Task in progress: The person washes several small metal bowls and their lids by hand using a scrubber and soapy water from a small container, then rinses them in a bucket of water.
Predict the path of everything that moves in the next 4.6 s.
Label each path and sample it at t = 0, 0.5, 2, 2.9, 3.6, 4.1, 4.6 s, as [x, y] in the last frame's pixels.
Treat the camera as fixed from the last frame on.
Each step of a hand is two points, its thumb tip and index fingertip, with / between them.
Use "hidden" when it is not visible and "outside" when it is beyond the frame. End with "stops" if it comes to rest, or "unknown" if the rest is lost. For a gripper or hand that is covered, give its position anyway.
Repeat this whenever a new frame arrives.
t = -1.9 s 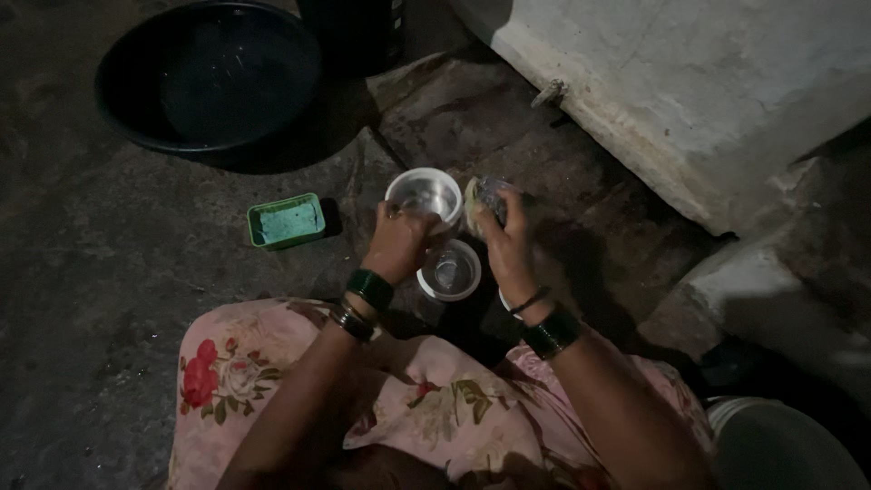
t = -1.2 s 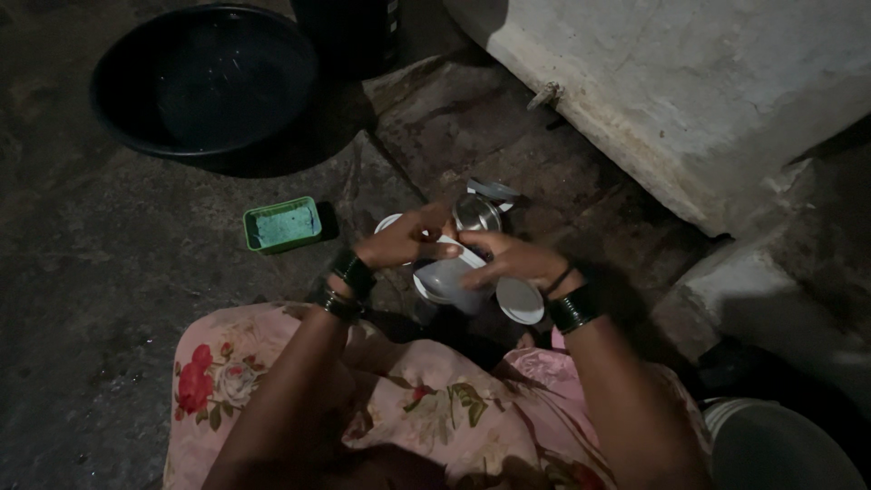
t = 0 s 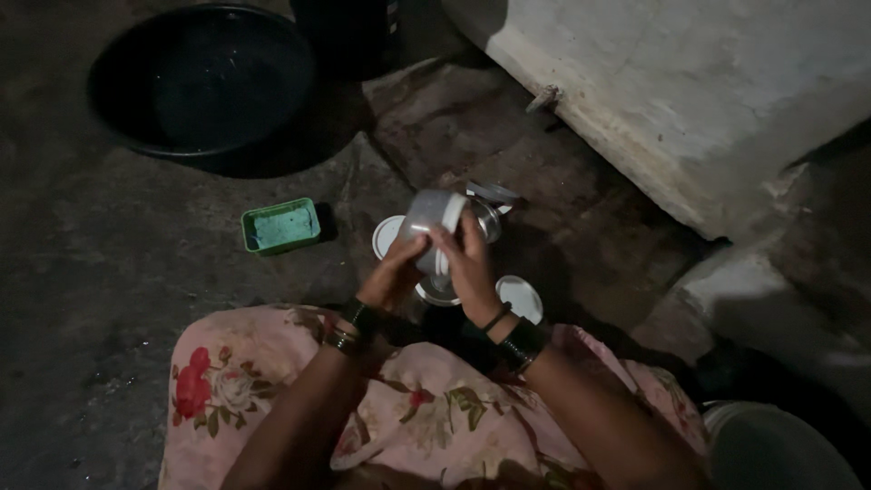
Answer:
grey container with white rim: [435, 227] [430, 242] [425, 228] [425, 218] [425, 221] [410, 206] [440, 219]
steel wool and green scrub pad: hidden hidden hidden [416, 246] [484, 226] [449, 260] [432, 237]
left hand: [416, 240]/[432, 226] [405, 243]/[424, 228] [398, 222]/[418, 221] [394, 218]/[431, 207] [387, 216]/[415, 208] [392, 211]/[409, 195] [428, 246]/[417, 210]
right hand: [435, 231]/[438, 206] [430, 243]/[435, 217] [408, 271]/[431, 242] [434, 261]/[409, 232] [481, 209]/[475, 204] [453, 240]/[450, 223] [433, 248]/[433, 206]

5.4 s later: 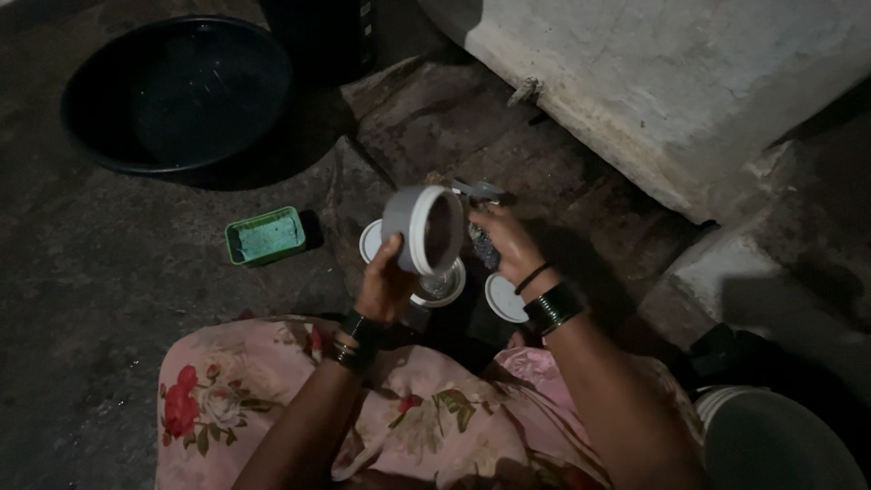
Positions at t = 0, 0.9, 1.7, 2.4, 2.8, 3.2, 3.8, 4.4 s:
grey container with white rim: [422, 230] [379, 210] [389, 230] [377, 235] [385, 244] [373, 234] stops
small steel bowl: [463, 216] [463, 216] [463, 216] [453, 221] [459, 226] [452, 204] [415, 237] [409, 236]
steel wool and green scrub pad: [482, 240] [450, 228] [428, 253] [464, 222] [459, 228] [474, 199] [414, 254] hidden
left hand: [392, 236]/[414, 219] [423, 239]/[353, 189] [358, 224]/[395, 215] [341, 230]/[383, 231] [362, 237]/[388, 236] [369, 257]/[354, 259] [386, 220]/[408, 212] [384, 228]/[407, 224]
right hand: [471, 213]/[461, 208] [441, 233]/[445, 213] [426, 252]/[422, 240] [456, 233]/[467, 211] [458, 246]/[463, 218] [457, 212]/[470, 187] [396, 271]/[404, 231] [394, 263]/[403, 243]

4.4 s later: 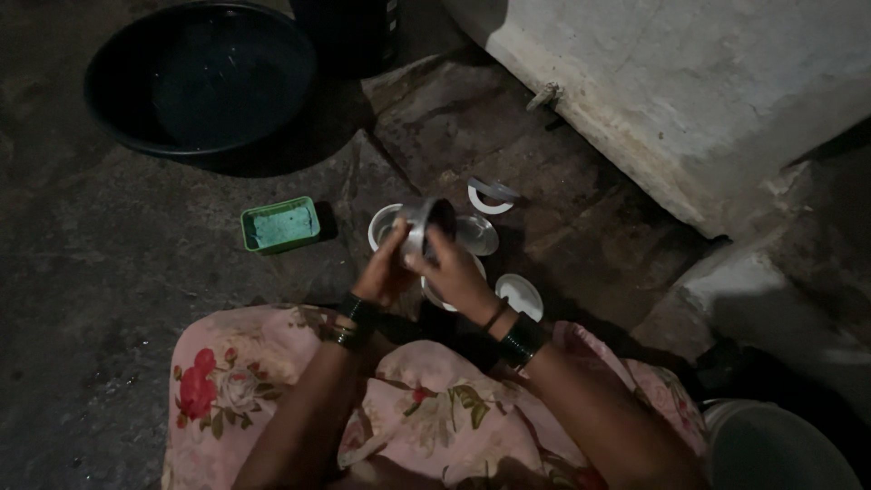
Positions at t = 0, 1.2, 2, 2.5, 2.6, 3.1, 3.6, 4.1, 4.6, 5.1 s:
small steel bowl: [427, 231] [423, 239] [429, 234] [457, 235] [451, 234] [457, 227] [434, 209] [438, 213] [437, 217] [444, 227]
steel wool and green scrub pad: hidden hidden [466, 232] [493, 193] [459, 217] [497, 209] [470, 254] [467, 256] [468, 253] [436, 222]
left hand: [399, 222]/[421, 219] [395, 219]/[416, 216] [385, 214]/[421, 215] [421, 221]/[426, 233] [426, 225]/[435, 233] [418, 221]/[428, 222] [441, 243]/[439, 228] [438, 234]/[435, 221] [436, 233]/[436, 225] [433, 233]/[439, 229]
right hand: [409, 258]/[418, 238] [394, 295]/[425, 248] [451, 257]/[451, 218] [475, 202]/[496, 186] [455, 225]/[457, 199] [497, 197]/[493, 197] [472, 219]/[461, 227] [474, 221]/[458, 227] [474, 219]/[461, 226] [439, 231]/[439, 206]

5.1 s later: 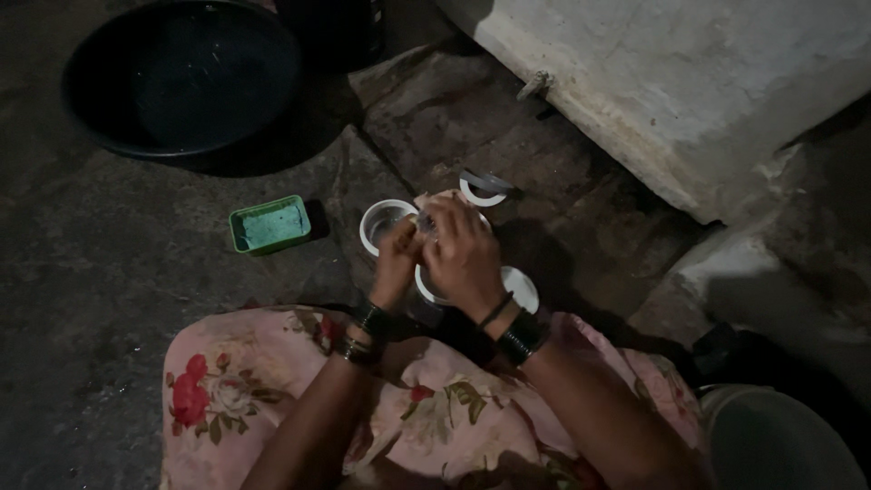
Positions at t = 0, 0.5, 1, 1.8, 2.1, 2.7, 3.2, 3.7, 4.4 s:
small steel bowl: [435, 225] [438, 231] [421, 237] [437, 204] [426, 207] [421, 217] [430, 229] [431, 234] [422, 238]
steel wool and green scrub pad: [427, 220] [432, 225] [475, 224] [448, 224] [432, 237] [435, 234] [427, 241] [427, 241] [435, 263]
left hand: [425, 231]/[431, 226] [418, 230]/[425, 238] [381, 217]/[398, 214] [410, 216]/[426, 200] [389, 198]/[420, 193] [395, 206]/[420, 204] [395, 202]/[436, 210] [402, 208]/[429, 213] [393, 210]/[414, 212]
right hand: [431, 229]/[430, 204] [427, 230]/[431, 205] [469, 221]/[459, 205] [432, 232]/[448, 200] [420, 251]/[433, 209] [420, 249]/[431, 210] [427, 250]/[423, 221] [421, 252]/[416, 222] [428, 276]/[426, 244]

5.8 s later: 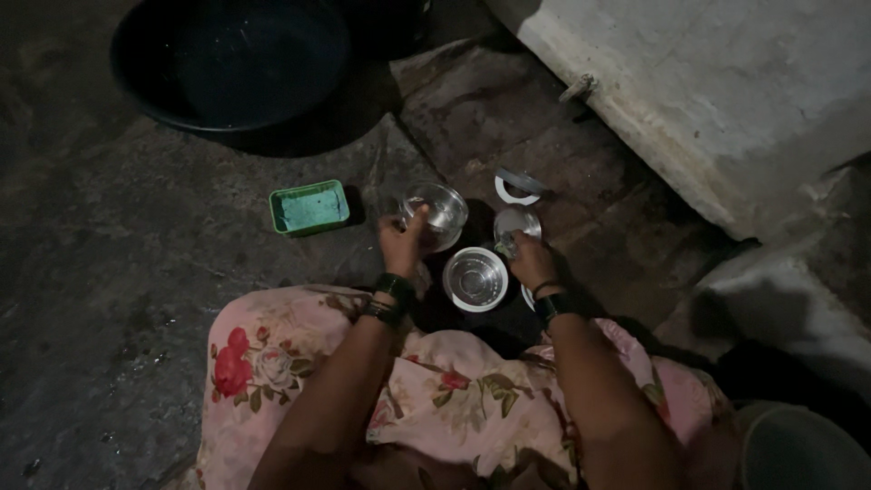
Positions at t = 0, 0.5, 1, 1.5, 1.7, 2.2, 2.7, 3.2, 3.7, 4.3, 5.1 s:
steel wool and green scrub pad: [506, 246] [509, 245] [526, 193] [512, 172] [502, 185] [467, 234] [471, 237] [462, 248] [473, 238] [491, 219] [488, 221]
grey and white lid: [519, 186] [519, 186] [519, 186] [502, 179] [509, 177] [467, 215] [482, 222] [483, 222] [483, 225] [483, 231] [485, 232]
flat steel lid: [516, 226] [536, 245] stops
left hand: [425, 209]/[405, 216] [423, 213]/[398, 219] [421, 218]/[402, 205] [440, 226]/[430, 206] [446, 230]/[439, 210] [435, 209]/[466, 206] [447, 216]/[479, 216] [438, 216]/[466, 221] [448, 217]/[475, 223] [456, 224]/[470, 214] [460, 233]/[478, 235]
right hand: [513, 255]/[510, 234] [515, 258]/[516, 234] [523, 206]/[537, 182] [507, 194]/[521, 167] [518, 190]/[518, 182] [468, 244]/[472, 216] [479, 249]/[486, 216] [468, 259]/[468, 233] [472, 249]/[473, 224] [497, 230]/[498, 207] [490, 225]/[494, 204]

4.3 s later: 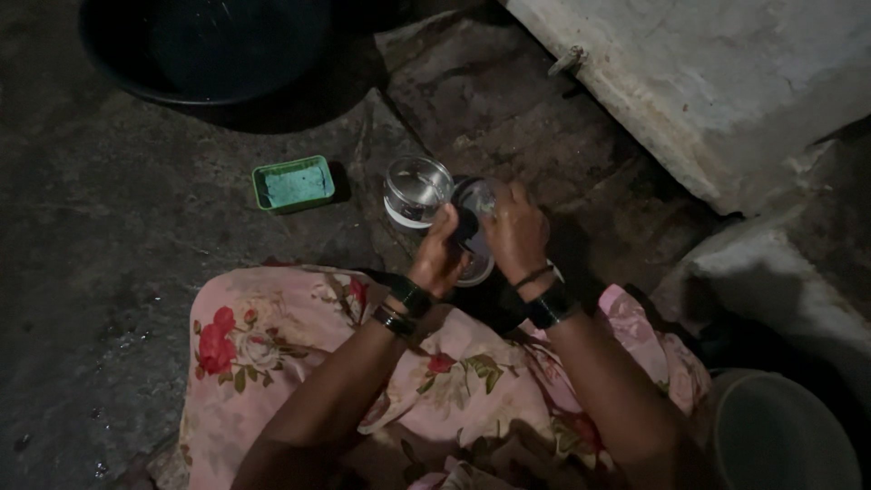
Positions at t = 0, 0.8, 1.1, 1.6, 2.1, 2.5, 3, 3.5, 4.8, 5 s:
steel wool and green scrub pad: [483, 201] [480, 204] [462, 219] [466, 227] [522, 191] [484, 199] [481, 196] [483, 200] [481, 200] [454, 206]
grey and white lid: [475, 214] [477, 215] [481, 209] [478, 200] [483, 210] [487, 188] [473, 189] [470, 187] [460, 195] [460, 203]
left hand: [448, 207]/[462, 197] [452, 217]/[470, 218] [448, 215]/[463, 207] [443, 191]/[466, 199] [448, 174]/[478, 182] [459, 178]/[476, 178] [452, 175]/[461, 177] [443, 172]/[458, 172] [423, 186]/[441, 181] [441, 200]/[454, 187]
right hand: [490, 213]/[490, 189] [483, 208]/[486, 186] [468, 235]/[474, 216] [456, 242]/[469, 206] [511, 215]/[511, 188] [487, 206]/[493, 174] [483, 210]/[490, 183] [483, 209]/[490, 178] [476, 208]/[484, 177] [457, 220]/[459, 185]

